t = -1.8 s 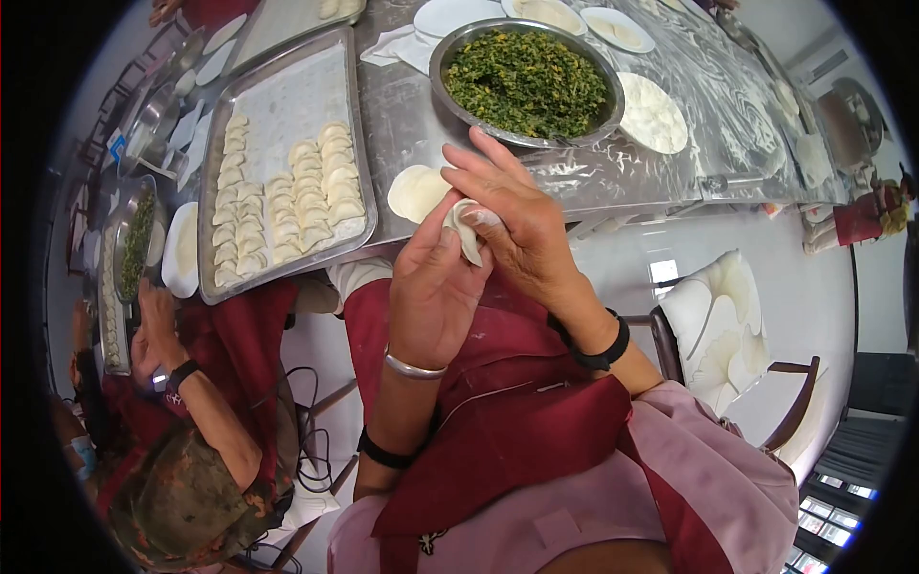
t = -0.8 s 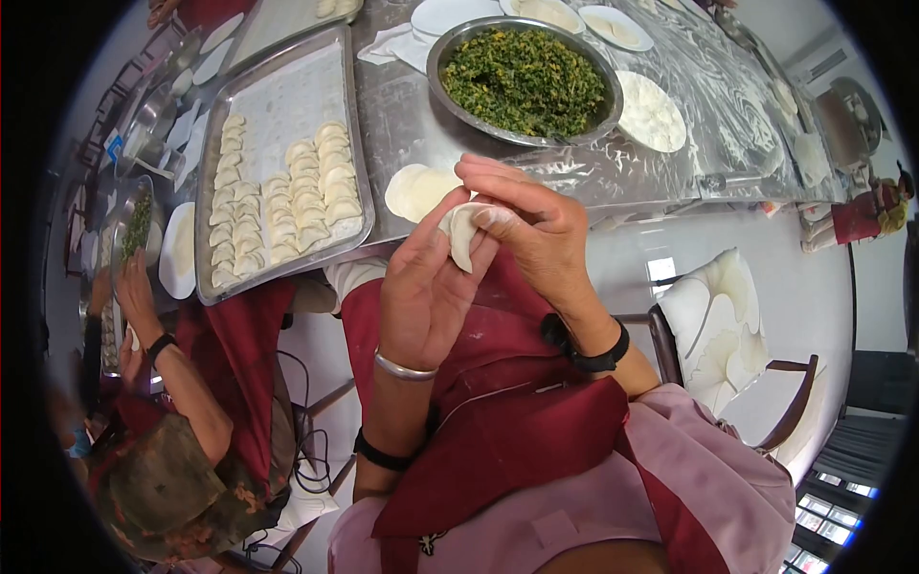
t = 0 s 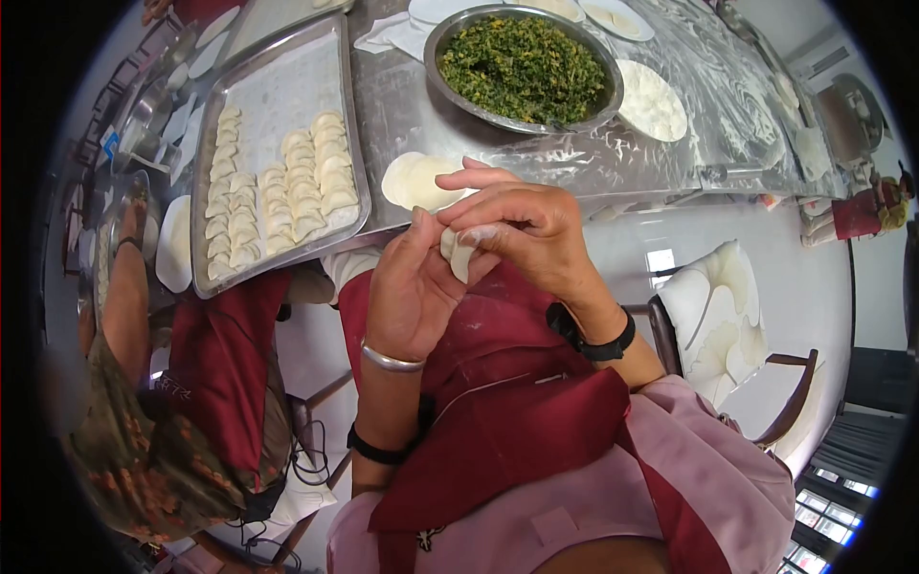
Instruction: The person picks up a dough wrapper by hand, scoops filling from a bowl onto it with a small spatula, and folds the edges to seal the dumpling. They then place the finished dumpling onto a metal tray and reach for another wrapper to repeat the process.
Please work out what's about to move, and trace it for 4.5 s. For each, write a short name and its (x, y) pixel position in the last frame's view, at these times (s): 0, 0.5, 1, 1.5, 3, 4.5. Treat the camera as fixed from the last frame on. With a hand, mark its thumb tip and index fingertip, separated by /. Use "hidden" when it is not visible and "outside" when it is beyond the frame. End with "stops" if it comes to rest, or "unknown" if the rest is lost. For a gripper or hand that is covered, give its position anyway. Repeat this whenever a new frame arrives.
crescent dumpling: (458, 253) (458, 245) (460, 221) (465, 229) (451, 237) (369, 149)
left hand: (412, 211)/(466, 201) (396, 208)/(457, 191) (464, 227)/(471, 190) (461, 229)/(476, 205) (467, 238)/(468, 200) (373, 154)/(379, 130)
right hand: (469, 240)/(462, 233) (473, 233)/(461, 224) (466, 211)/(457, 195) (461, 216)/(452, 201) (457, 233)/(439, 214) (505, 148)/(501, 129)

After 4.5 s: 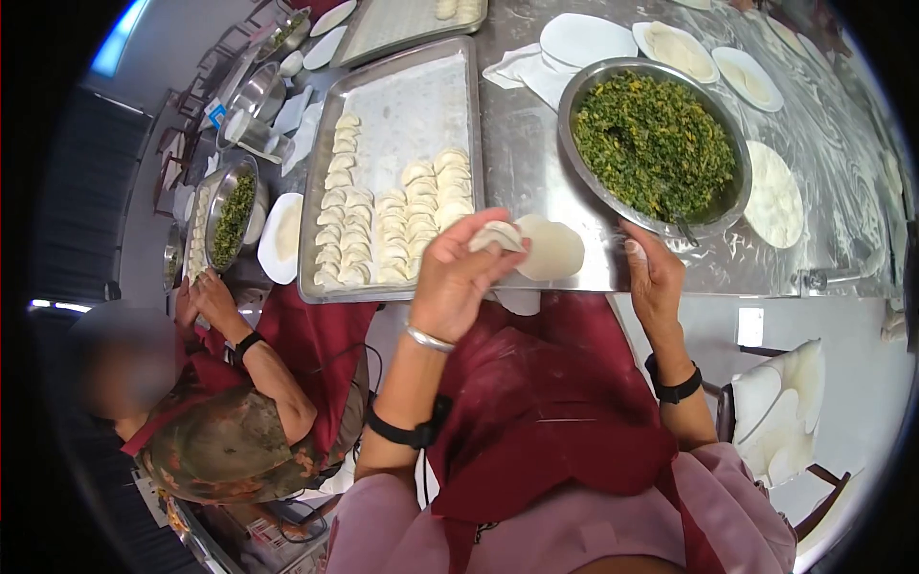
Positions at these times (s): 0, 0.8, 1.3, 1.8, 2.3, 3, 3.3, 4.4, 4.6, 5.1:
crescent dumpling: (495, 235) (448, 128) (455, 134) stops
round dough wrapper: (528, 244) (528, 244) (528, 244) (528, 244) (528, 244) (506, 270) (502, 267) (511, 294) (515, 295) (534, 240)
round dough wrapper: (556, 251) (556, 251) (556, 251) (556, 251) (556, 251) (526, 276) (518, 270) (538, 310) (552, 301) (605, 273)
dough wrapper for next dumpling: hidden hidden hidden hidden hidden hidden hidden hidden (549, 307) (601, 280)
left hand: (498, 244)/(507, 214) (446, 136)/(455, 121) (446, 138)/(456, 124) (440, 140)/(446, 118) (551, 317)/(560, 309) (534, 332)/(542, 323) (523, 322)/(529, 308) (511, 302)/(533, 285) (501, 300)/(530, 280) (532, 267)/(520, 241)
right hand: (627, 245)/(627, 223) (618, 251)/(613, 235) (618, 252)/(611, 236) (616, 252)/(613, 239) (569, 278)/(576, 230) (539, 303)/(531, 273) (533, 290)/(529, 276) (547, 306)/(544, 309) (573, 295)/(562, 291) (630, 271)/(614, 260)

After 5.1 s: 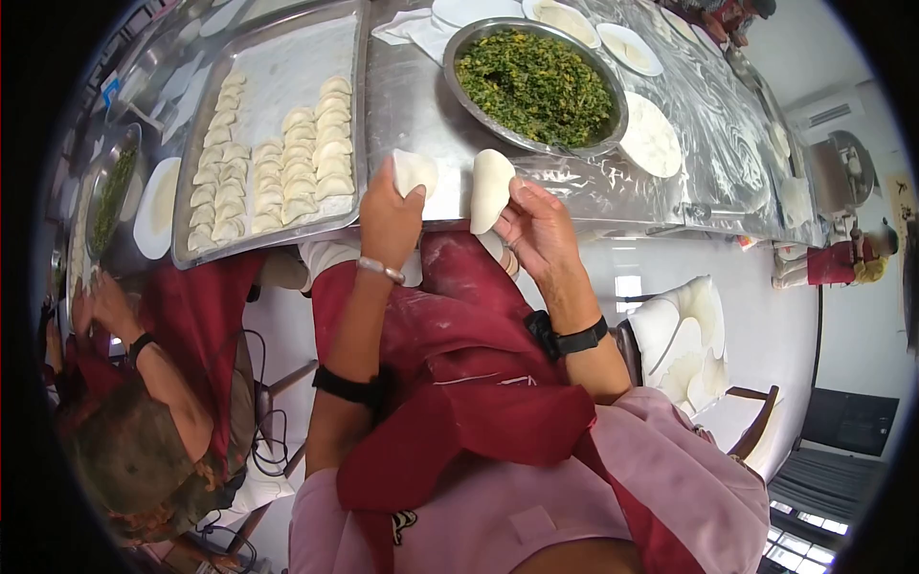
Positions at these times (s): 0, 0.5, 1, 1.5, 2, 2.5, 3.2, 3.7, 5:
round dough wrapper: (491, 187) (456, 213) (450, 233) (511, 193) (487, 162) stops
dough wrapper for next dumpling: (487, 195) (461, 243) (442, 258) (435, 239) (459, 196) (472, 120) (468, 125) (458, 112) (500, 88)
small metal spatula: (553, 146) (553, 146) (553, 146) (553, 146) (553, 146) (554, 142) (554, 107) stops
left hand: (414, 193)/(401, 171) (456, 218)/(467, 201) (419, 234)/(440, 223) (408, 224)/(427, 205) (443, 179)/(454, 161) (459, 103)/(472, 100) (456, 108)/(466, 106) (441, 95)/(455, 91) (470, 58)/(501, 64)
right hand: (517, 181)/(499, 177) (465, 221)/(459, 214) (466, 237)/(458, 231) (526, 197)/(515, 186) (602, 184)/(610, 174) (567, 135)/(569, 122) (574, 94)/(564, 99) (578, 89)/(570, 92) (605, 92)/(591, 90)

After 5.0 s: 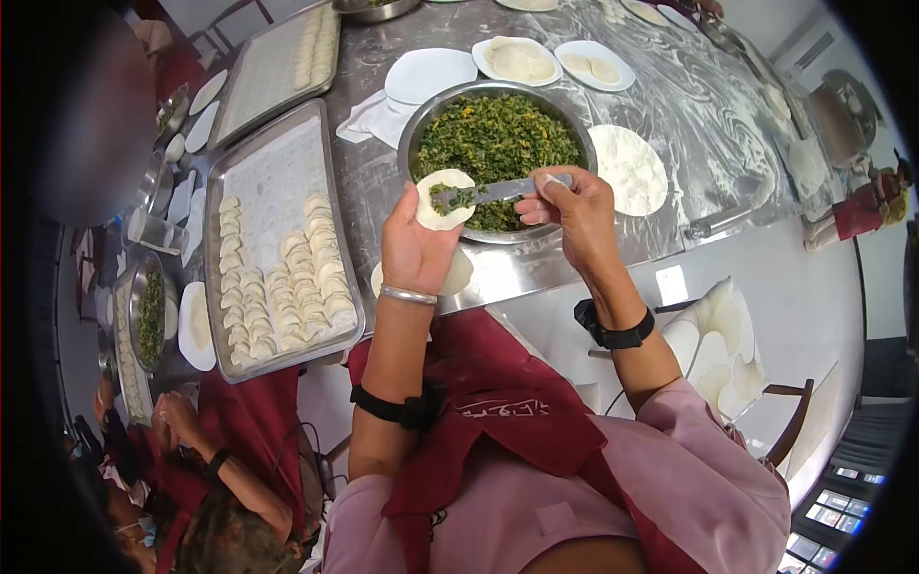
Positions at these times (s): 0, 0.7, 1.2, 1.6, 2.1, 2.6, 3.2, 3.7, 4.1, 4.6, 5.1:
dough wrapper for next dumpling: (445, 199) (404, 202) (432, 194) (439, 202) (453, 224) (445, 230) (455, 240) (445, 252) (425, 244) (409, 260) (395, 283)
small metal spatula: (503, 189) (507, 177) (501, 172) (498, 196) (512, 203) (543, 189) hidden hidden hidden hidden hidden
left hand: (407, 181)/(441, 171) (367, 191)/(392, 179) (397, 179)/(425, 168) (400, 184)/(433, 172) (412, 205)/(449, 192) (409, 211)/(442, 201) (428, 227)/(451, 207) (448, 255)/(461, 228) (418, 252)/(418, 217) (397, 273)/(387, 241) (390, 296)/(384, 261)
right hand: (546, 176)/(533, 174) (533, 164)/(526, 167) (544, 171)/(533, 164) (536, 211)/(528, 192) (554, 191)/(545, 189) (577, 185)/(565, 183) (490, 271)/(476, 248) (464, 251)/(460, 242) (454, 254)/(459, 217) (431, 273)/(428, 245) (421, 285)/(416, 263)

